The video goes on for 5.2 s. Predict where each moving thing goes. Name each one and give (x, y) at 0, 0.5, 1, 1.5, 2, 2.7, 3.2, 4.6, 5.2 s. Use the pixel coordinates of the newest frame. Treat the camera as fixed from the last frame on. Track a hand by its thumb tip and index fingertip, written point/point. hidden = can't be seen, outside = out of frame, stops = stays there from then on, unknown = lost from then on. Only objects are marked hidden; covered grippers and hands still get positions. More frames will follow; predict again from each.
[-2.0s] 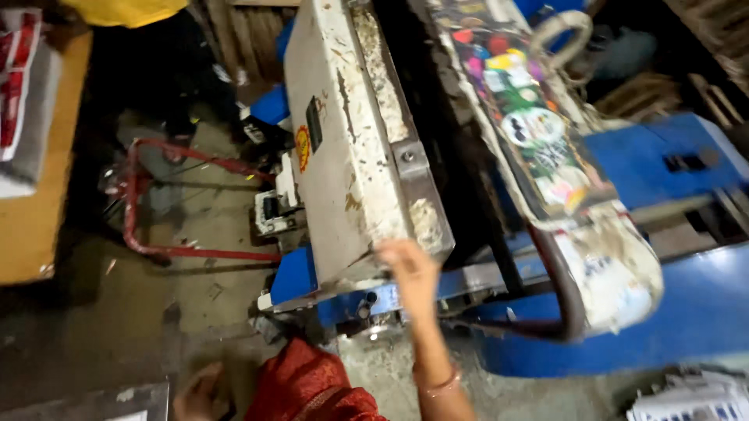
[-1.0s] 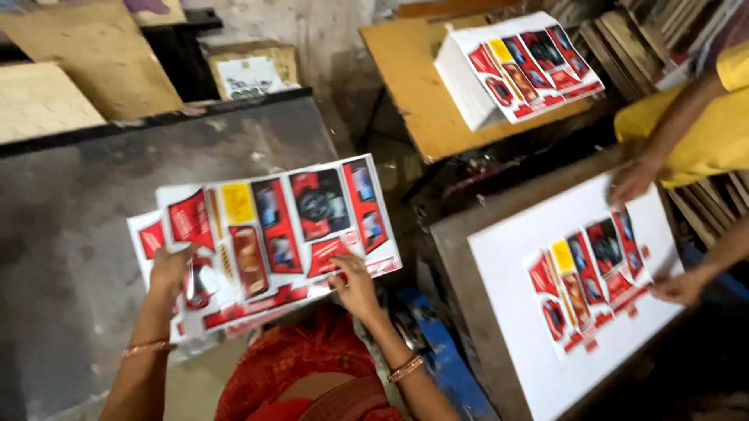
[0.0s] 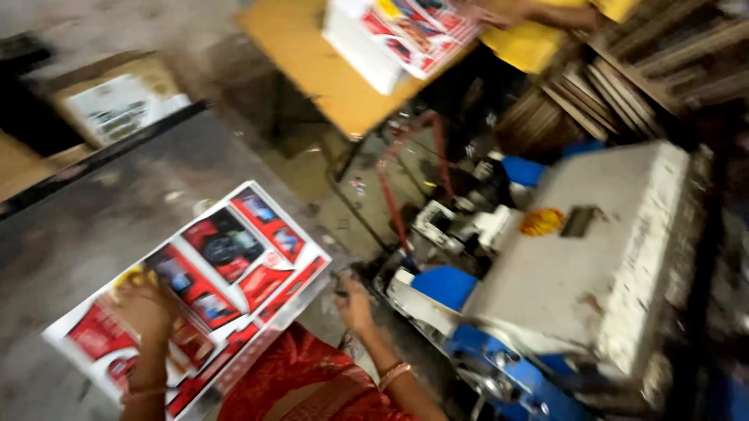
red car sticker sheet: hidden hidden (502, 232) (209, 287) (215, 302) (185, 279) (185, 279) hidden hidden
red car sticker sheet: (410, 23) (410, 23) (410, 23) (410, 23) (410, 23) (410, 23) (410, 23) (209, 297) (175, 277)
left hand: (166, 280)/(152, 273) (370, 265)/(371, 251) (399, 273)/(398, 262) (105, 312)/(104, 313) (84, 322)/(83, 306) (309, 269)/(307, 253) (359, 264)/(359, 255) (78, 315)/(83, 303) (308, 275)/(305, 257)
right hand: (334, 298)/(339, 276) (620, 333)/(597, 326) (453, 248)/(465, 234) (294, 280)/(288, 266) (318, 280)/(320, 245) (395, 315)/(392, 315) (624, 272)/(616, 268) (308, 281)/(313, 247) (397, 310)/(394, 311)

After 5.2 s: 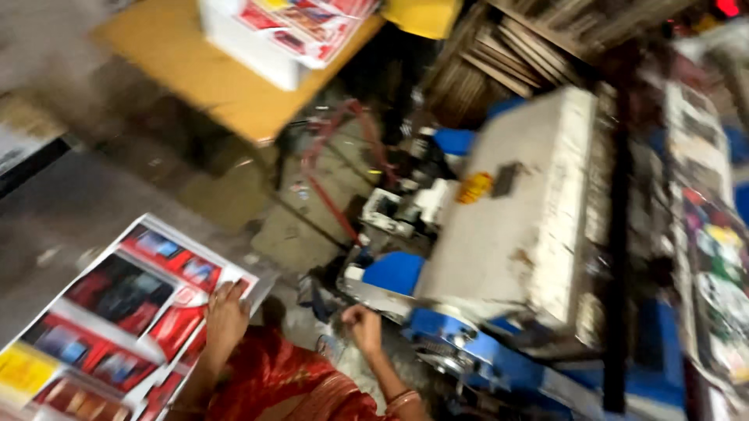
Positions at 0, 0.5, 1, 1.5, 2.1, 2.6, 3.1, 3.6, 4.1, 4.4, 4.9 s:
red car sticker sheet: (295, 13) (295, 13) (273, 246) (94, 374) (82, 381) (156, 301) (156, 301) (156, 301) hidden hidden hidden
red car sticker sheet: (298, 18) (298, 18) (298, 18) (298, 18) hidden hidden (473, 187) (183, 280) (99, 367) (115, 361) (89, 347)
left hand: (247, 302)/(240, 284) (321, 282)/(320, 268) (196, 288)/(193, 302) outside outside (283, 282)/(279, 266) (321, 276)/(324, 268) (102, 349)/(86, 340) outside outside (201, 301)/(193, 284)
right hand: (352, 313)/(349, 315) (518, 218)/(517, 218) (265, 297)/(262, 275) (212, 330)/(197, 294) (254, 310)/(249, 287) (402, 299)/(397, 302) (444, 215)/(455, 215) (226, 305)/(219, 288) (208, 333)/(192, 286) (230, 317)/(229, 272) (315, 318)/(311, 315)

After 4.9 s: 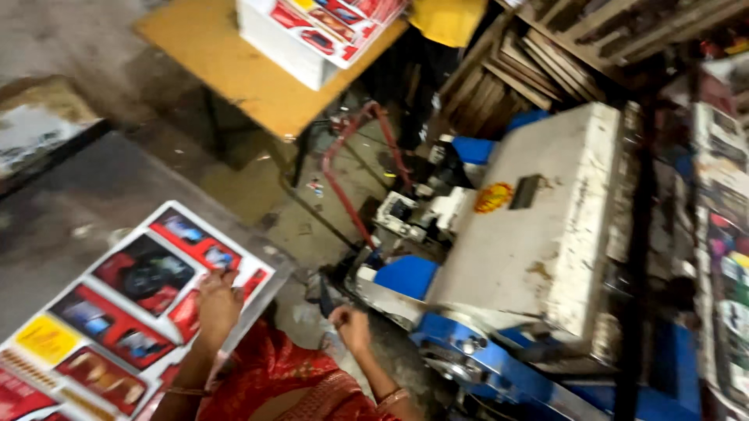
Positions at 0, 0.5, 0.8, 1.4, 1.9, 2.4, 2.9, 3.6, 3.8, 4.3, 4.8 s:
red car sticker sheet: (330, 15) (330, 15) (424, 213) (135, 332) (170, 334) (128, 331) (128, 331) (128, 331) hidden hidden hidden
red car sticker sheet: (334, 14) (334, 14) (334, 14) (334, 14) hidden hidden hidden (229, 276) (106, 357) (122, 351) (107, 336)
left hand: (235, 290)/(229, 273) (346, 271)/(343, 260) (352, 261)/(348, 251) outside (20, 378)/(18, 363) (208, 297)/(196, 284) (339, 280)/(336, 266) (139, 312)/(122, 321) (17, 391)/(8, 396) (11, 369)/(7, 359) (115, 316)/(94, 310)
right hand: (341, 317)/(337, 313) (568, 231)/(564, 229) (388, 244)/(401, 229) (217, 322)/(206, 302) (267, 303)/(268, 257) (325, 314)/(323, 313) (592, 255)/(588, 252) (279, 293)/(272, 278) (220, 317)/(212, 298) (259, 299)/(255, 258) (287, 311)/(288, 293)

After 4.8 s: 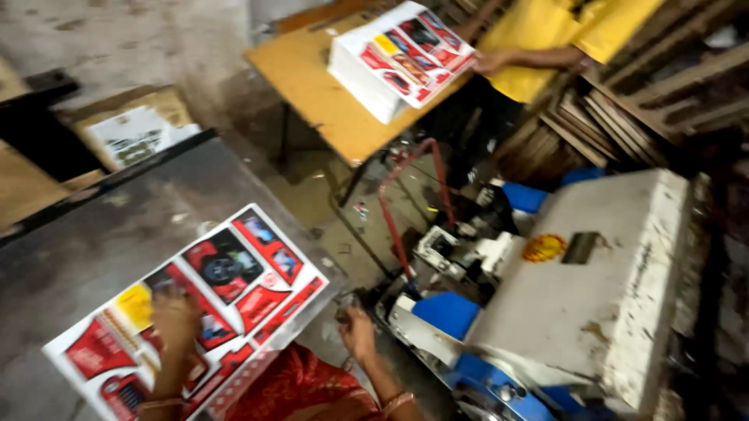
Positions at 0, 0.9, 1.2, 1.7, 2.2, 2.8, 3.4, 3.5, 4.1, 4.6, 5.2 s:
red car sticker sheet: hidden (499, 241) (320, 260) (186, 313) (196, 319) (197, 320) (197, 320) (196, 318) (198, 312) (198, 294) (198, 294)
left hand: (196, 297)/(181, 288) (403, 305)/(403, 293) (255, 285)/(251, 294) (69, 340)/(26, 336) (95, 341)/(81, 321) (94, 344)/(75, 328) (90, 341)/(66, 328) (93, 340)/(68, 329) (101, 334)/(75, 316) (276, 305)/(263, 283) (395, 307)/(393, 292)
right hand: (341, 322)/(345, 305) (465, 273)/(479, 261) (348, 306)/(351, 283) (287, 328)/(284, 285) (309, 311)/(314, 279) (311, 312)/(317, 277) (310, 307)/(316, 276) (310, 306)/(316, 275) (309, 308)/(317, 279) (363, 328)/(369, 305) (664, 370)/(657, 363)

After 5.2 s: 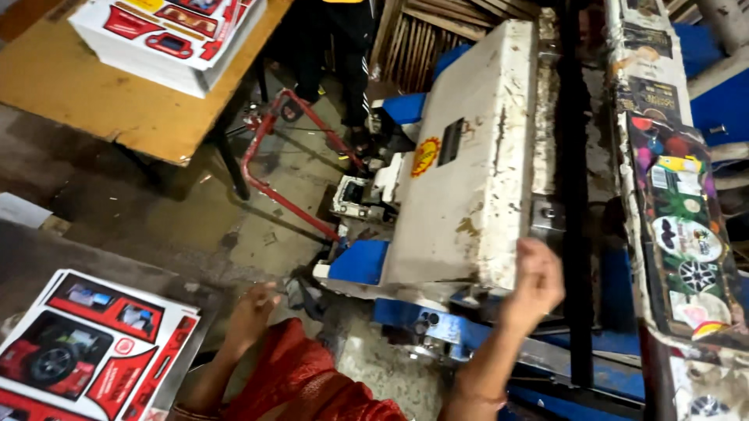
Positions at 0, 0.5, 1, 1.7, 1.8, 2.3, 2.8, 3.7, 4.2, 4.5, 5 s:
red car sticker sheet: hidden (442, 161) (167, 293) (104, 393) (111, 390) (73, 399) (73, 399) hidden hidden hidden hidden
red car sticker sheet: (162, 5) (162, 5) (162, 5) hidden hidden hidden hidden (45, 408) (95, 397) (82, 407) (54, 383)
left hand: (276, 301)/(270, 286) (284, 290)/(281, 278) (100, 368)/(102, 371) outside outside (73, 382)/(54, 374) (224, 298)/(217, 288) outside outside outside (188, 313)/(179, 298)
right hand: (517, 255)/(515, 247) (428, 182)/(439, 180) (186, 327)/(176, 313) (202, 318)/(186, 288) (212, 315)/(200, 291) (264, 326)/(261, 321) (522, 201)/(515, 196) (118, 373)/(108, 361) (180, 345)/(165, 301) (181, 345)/(169, 310) (362, 285)/(356, 287)

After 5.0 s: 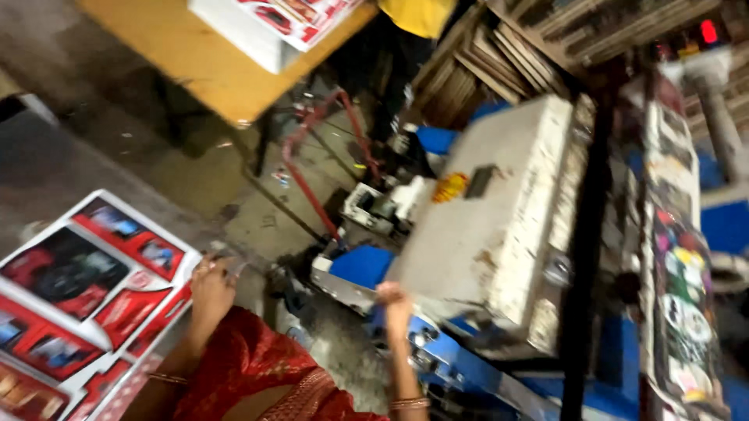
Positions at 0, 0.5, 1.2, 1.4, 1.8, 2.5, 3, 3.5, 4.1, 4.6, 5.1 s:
red car sticker sheet: hidden (459, 189) (65, 334) (63, 344) (61, 322) (61, 322) (61, 322) (61, 322) hidden hidden hidden
red car sticker sheet: outside outside outside hidden hidden hidden (434, 191) (114, 296) (106, 335) (57, 326) (57, 326)
left hand: (232, 276)/(229, 259) (301, 269)/(302, 259) outside outside outside (190, 263)/(179, 251) (309, 281)/(310, 268) outside outside (11, 326)/outside (242, 275)/(240, 259)
right hand: (392, 293)/(385, 294) (430, 216)/(439, 215) (51, 261)/(2, 201) outside outside (494, 302)/(487, 299) (394, 222)/(411, 218) (175, 303)/(170, 285) (212, 291)/(207, 253) (255, 313)/(249, 302) (549, 291)/(535, 283)

